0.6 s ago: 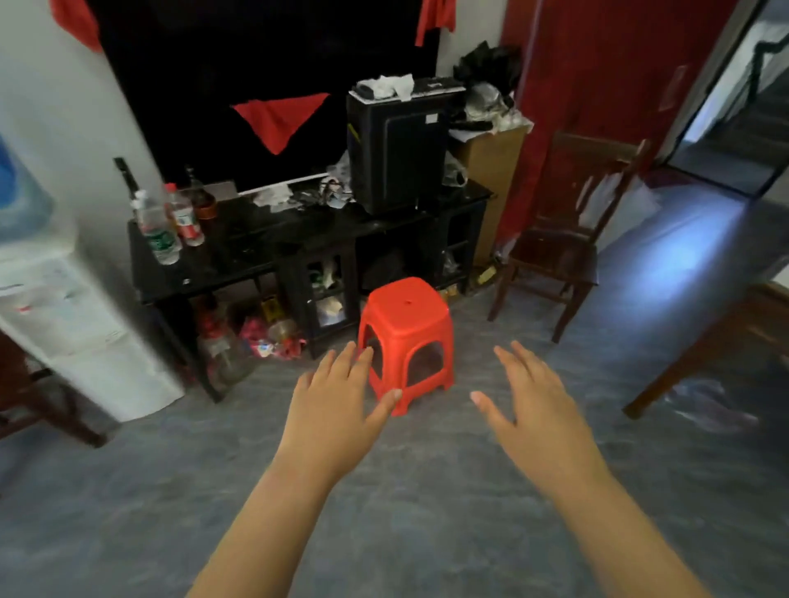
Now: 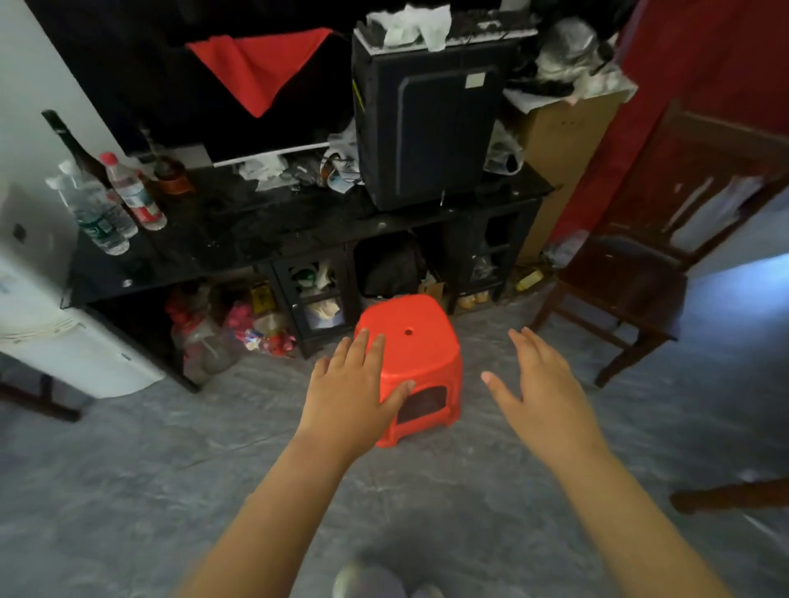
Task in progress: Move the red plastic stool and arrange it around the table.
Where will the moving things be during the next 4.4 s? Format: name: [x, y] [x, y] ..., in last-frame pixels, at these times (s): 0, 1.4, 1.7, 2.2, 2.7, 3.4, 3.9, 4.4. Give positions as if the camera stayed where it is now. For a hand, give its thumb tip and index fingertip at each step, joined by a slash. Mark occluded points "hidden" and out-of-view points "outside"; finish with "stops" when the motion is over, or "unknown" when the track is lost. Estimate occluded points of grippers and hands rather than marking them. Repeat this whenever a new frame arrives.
red plastic stool: [411, 358] [413, 351] [402, 351] [321, 401] outside hidden outside outside
left hand: [413, 376]/[381, 325] [399, 350]/[364, 331] [390, 353]/[348, 334] [319, 426]/[231, 437] outside unknown
right hand: [483, 368]/[514, 321] [424, 331]/[442, 319] [416, 324]/[428, 312] [345, 361]/[344, 310] outside unknown

